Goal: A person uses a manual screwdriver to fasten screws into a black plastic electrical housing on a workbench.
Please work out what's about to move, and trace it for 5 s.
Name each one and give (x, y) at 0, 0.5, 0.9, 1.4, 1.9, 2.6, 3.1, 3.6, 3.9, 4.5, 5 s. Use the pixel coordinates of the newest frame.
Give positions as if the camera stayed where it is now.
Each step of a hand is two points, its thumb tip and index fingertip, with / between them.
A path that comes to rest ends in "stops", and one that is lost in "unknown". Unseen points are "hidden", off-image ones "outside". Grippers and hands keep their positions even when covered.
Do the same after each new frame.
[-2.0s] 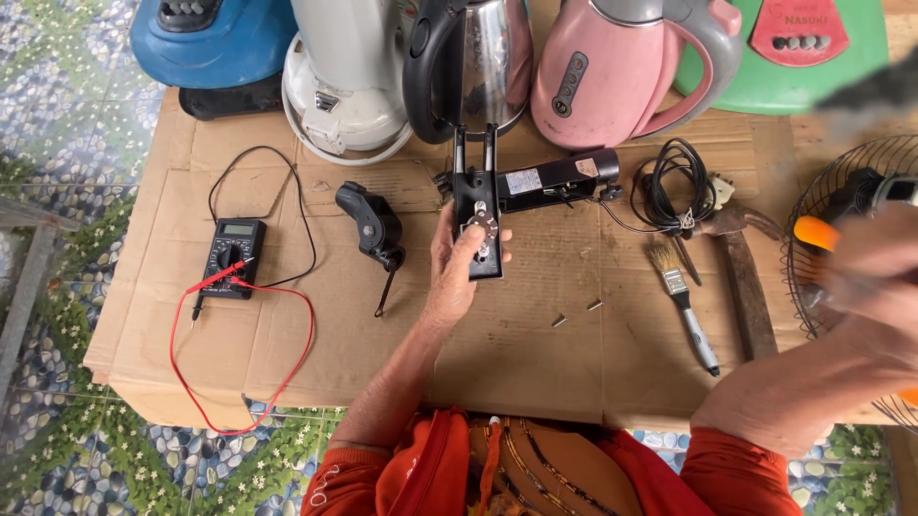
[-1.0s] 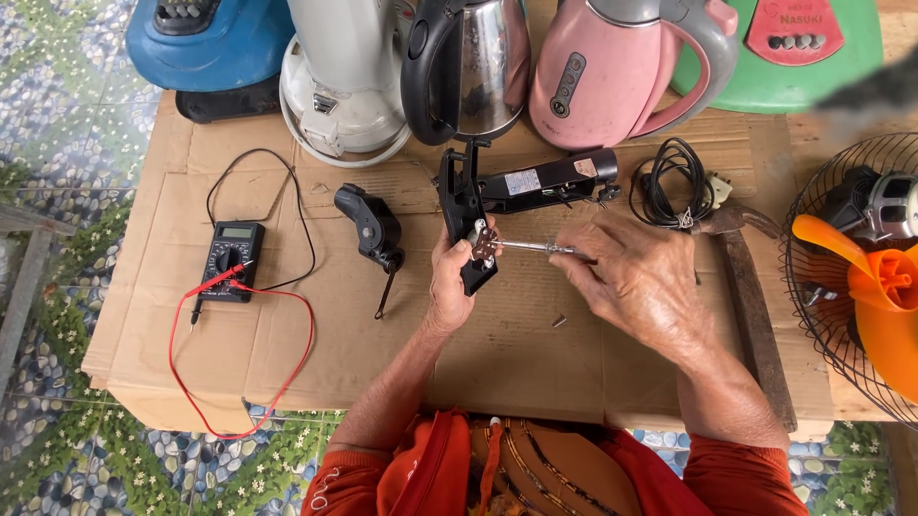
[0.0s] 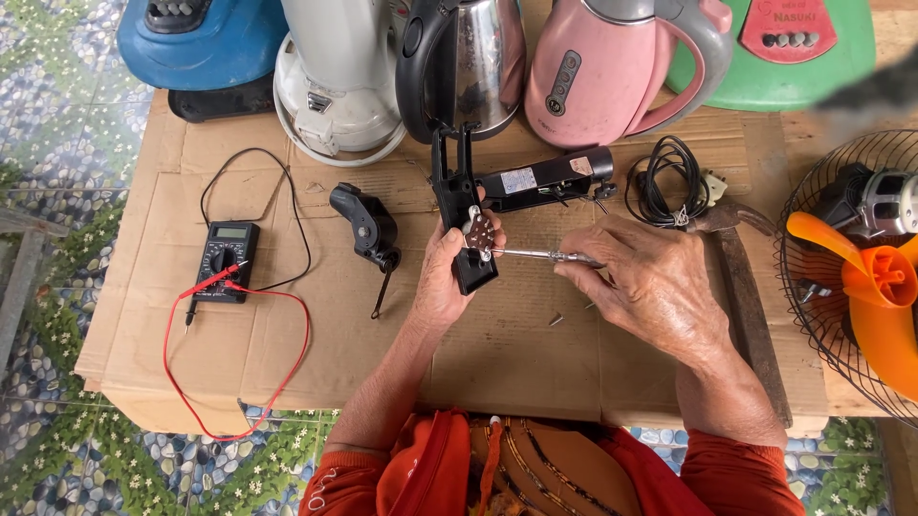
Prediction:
black plastic switch housing: (462, 215) (458, 214) (460, 215) (454, 213) (442, 211) (439, 207) (433, 210) (432, 207) (436, 206) (440, 206) (440, 213)
screwdriver: (556, 257) (549, 259) (545, 259) (539, 259) (531, 257) (511, 263) (528, 255) (517, 258) (512, 259) (519, 256) (532, 253)
left hand: (455, 230)/(476, 194) (453, 229)/(474, 191) (455, 228)/(475, 193) (456, 226)/(470, 193) (446, 221)/(453, 201) (436, 215)/(450, 203) (436, 223)/(446, 197) (438, 223)/(442, 201) (438, 214)/(446, 201) (444, 217)/(452, 203) (452, 234)/(450, 209)
right hand: (545, 258)/(587, 265) (552, 257)/(571, 254) (557, 258)/(556, 255) (547, 262)/(546, 253) (526, 257)/(540, 257) (523, 262)/(521, 267) (531, 254)/(538, 246) (526, 259)/(523, 256) (529, 259)/(525, 256) (531, 257)/(532, 258) (530, 256)/(547, 252)

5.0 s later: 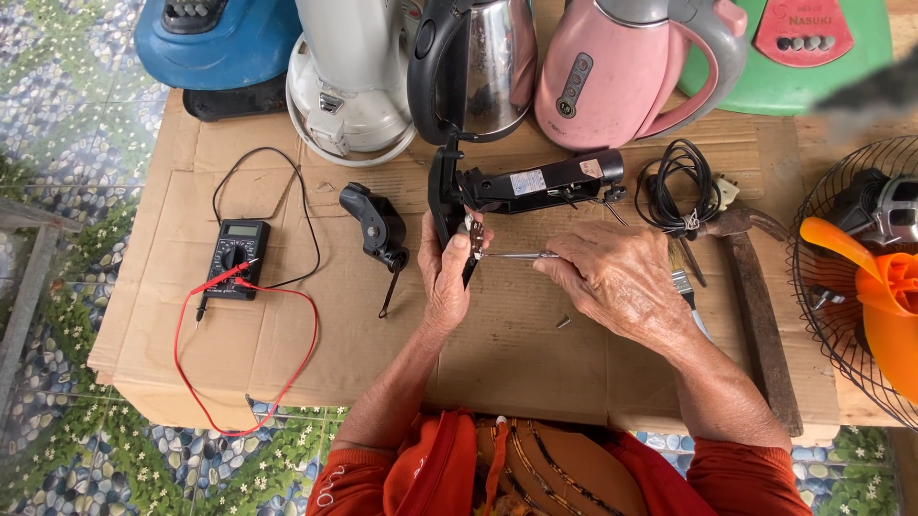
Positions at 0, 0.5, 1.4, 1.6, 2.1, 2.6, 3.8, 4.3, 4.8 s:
black plastic switch housing: (449, 214) (469, 220) (478, 227) (478, 222) (469, 215) (471, 222) (483, 173) (527, 130) (518, 139)
screwdriver: (541, 255) (567, 258) (569, 251) (569, 249) (561, 250) (556, 246) (584, 234) (635, 217) (615, 219)
left hand: (462, 234)/(459, 209) (472, 245)/(485, 210) (476, 255)/(499, 210) (478, 252)/(494, 218) (485, 251)/(482, 219) (484, 265)/(459, 206) (493, 216)/(495, 182) (527, 166)/(539, 137) (538, 203)/(525, 154)
right hand: (539, 258)/(556, 255) (567, 266)/(569, 256) (563, 259)/(581, 249) (562, 259)/(577, 244) (563, 255)/(566, 244) (549, 243)/(564, 234) (597, 245)/(595, 214) (634, 215)/(645, 198) (603, 227)/(629, 204)

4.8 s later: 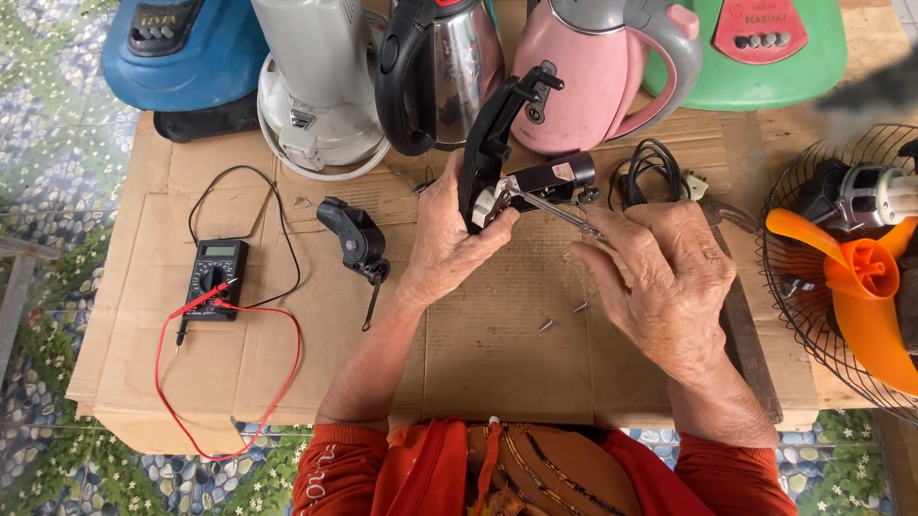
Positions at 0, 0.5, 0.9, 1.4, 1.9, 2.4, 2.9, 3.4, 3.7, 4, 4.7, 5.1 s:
black plastic switch housing: (486, 151) (474, 167) (491, 175) (466, 163) (470, 161) (441, 162) (443, 166) (444, 154) (444, 163) (458, 180) (431, 155) (436, 155)
screwdriver: (584, 225) (572, 229) (569, 220) (570, 227) (557, 234) (567, 259) (556, 259) (548, 256) (549, 257) (554, 257) (530, 261) (538, 266)
left hand: (510, 212)/(494, 165) (489, 215)/(477, 171) (483, 207)/(476, 147) (498, 207)/(472, 164) (497, 211)/(466, 143) (453, 203)/(467, 140) (444, 193)/(471, 144) (461, 199)/(471, 178) (461, 217)/(452, 165) (470, 233)/(465, 170) (445, 184)/(463, 168) (454, 206)/(452, 173)
right hand: (573, 233)/(596, 210) (570, 236)/(573, 211) (578, 219)/(571, 226) (575, 237)/(582, 214) (567, 231)/(564, 213) (560, 264)/(559, 239) (555, 262)/(552, 245) (561, 256)/(551, 231) (555, 267)/(556, 251) (561, 257)/(554, 273) (550, 272)/(553, 257) (543, 273)/(548, 258)

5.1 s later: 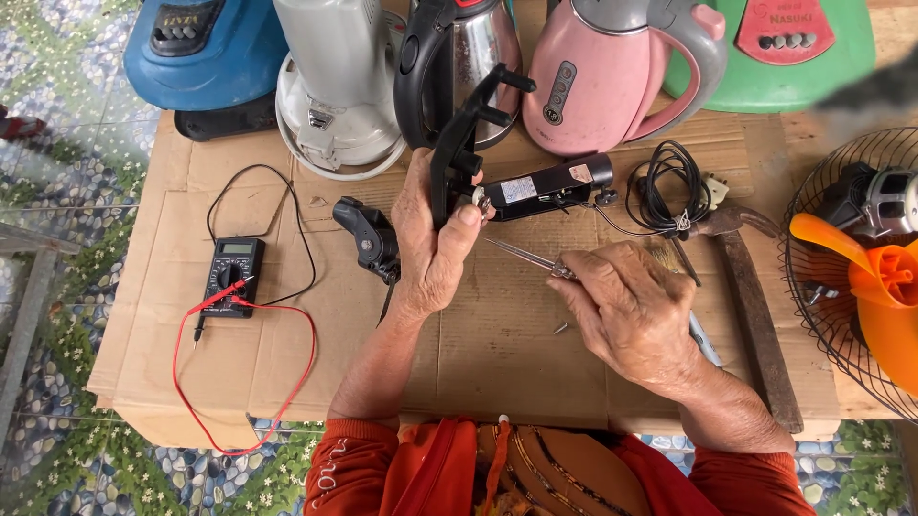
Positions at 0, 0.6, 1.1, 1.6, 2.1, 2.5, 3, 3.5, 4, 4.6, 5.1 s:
black plastic switch housing: (456, 155) (474, 160) (455, 156) (465, 162) (477, 165) (498, 177) (500, 179) (533, 187) (530, 189) (486, 209) (484, 227)
screwdriver: (555, 268) (567, 253) (557, 261) (567, 259) (680, 209) (585, 213) (598, 205) (578, 205) (594, 216) (553, 231) (596, 238)
left hand: (473, 206)/(471, 173) (448, 213)/(474, 148) (439, 182)/(471, 162) (448, 198)/(471, 148) (465, 170)/(482, 160) (494, 191)/(488, 162) (502, 205)/(491, 164) (533, 230)/(526, 169) (551, 235)/(538, 170) (492, 236)/(498, 203) (449, 232)/(511, 200)
right hand: (560, 275)/(566, 260) (563, 260)/(570, 252) (562, 269)/(572, 250) (565, 268)/(577, 255) (719, 254)/(678, 225) (584, 242)/(587, 219) (609, 221)/(608, 207) (544, 254)/(554, 223) (548, 250)/(572, 200) (539, 263)/(538, 213) (604, 250)/(605, 230)

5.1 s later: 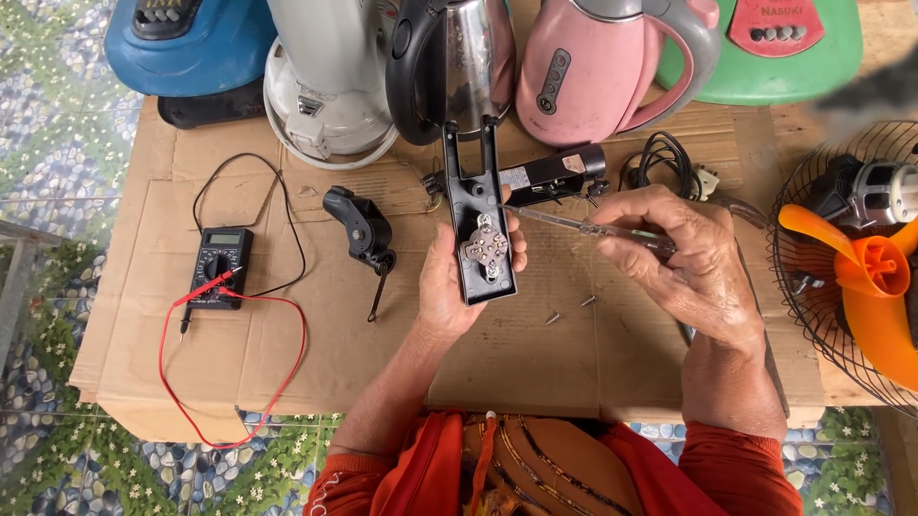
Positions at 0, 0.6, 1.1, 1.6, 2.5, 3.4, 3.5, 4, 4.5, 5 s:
black plastic switch housing: (478, 218) (495, 226) (504, 227) (502, 226) (507, 226) (504, 227) (503, 227) (497, 223) (486, 220) (497, 222)
screwdriver: (591, 229) (594, 272) (581, 284) (606, 283) (609, 278) (601, 272) (600, 271) (593, 266) (578, 262) (596, 258)
left hand: (443, 223)/(505, 192) (521, 267)/(510, 228) (526, 272)/(520, 228) (521, 274)/(513, 221) (518, 271)/(521, 221) (498, 252)/(514, 211) (498, 252)/(514, 211) (493, 252)/(506, 203) (480, 244)/(498, 206) (480, 244)/(505, 213)
right hand: (598, 241)/(599, 221) (597, 280)/(597, 261) (585, 289)/(589, 278) (614, 286)/(616, 272) (615, 284)/(623, 273) (605, 277)/(612, 265) (604, 276)/(613, 263) (602, 268)/(604, 258) (578, 272)/(588, 254) (599, 269)/(604, 242)

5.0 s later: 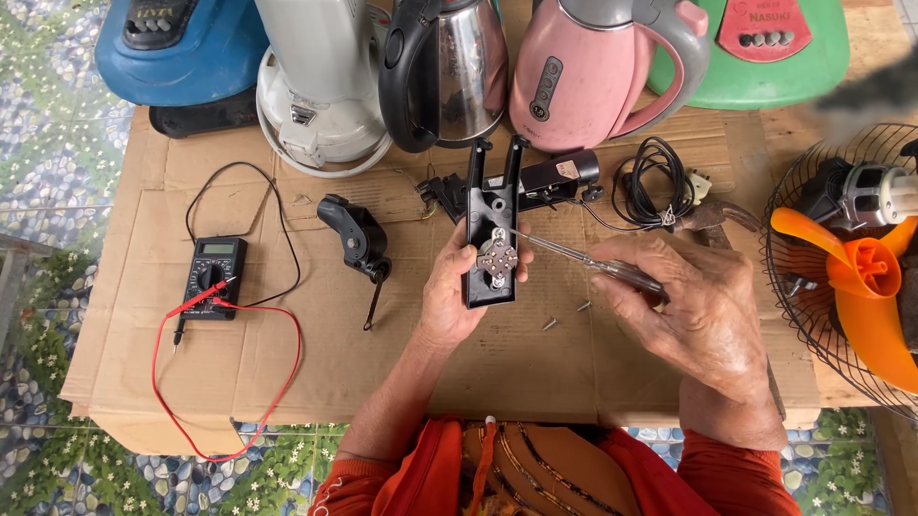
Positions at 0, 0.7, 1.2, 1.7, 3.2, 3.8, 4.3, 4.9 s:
black plastic switch housing: (492, 226) (497, 231) (483, 221) (467, 214) (470, 217) (463, 218) stops
screwdriver: (591, 262) (588, 267) (571, 267) (550, 276) (557, 262) stops
left hand: (474, 249)/(500, 217) (499, 270)/(508, 225) (511, 260)/(493, 220) (504, 249)/(475, 222) (501, 249)/(481, 222) (499, 250)/(476, 220) (498, 246)/(477, 221) (495, 248)/(465, 217)
right hand: (594, 273)/(599, 246) (595, 274)/(600, 252) (575, 271)/(582, 250) (543, 290)/(559, 269) (554, 274)/(559, 266) (549, 274)/(557, 251) (575, 278)/(547, 250) (543, 284)/(547, 249)

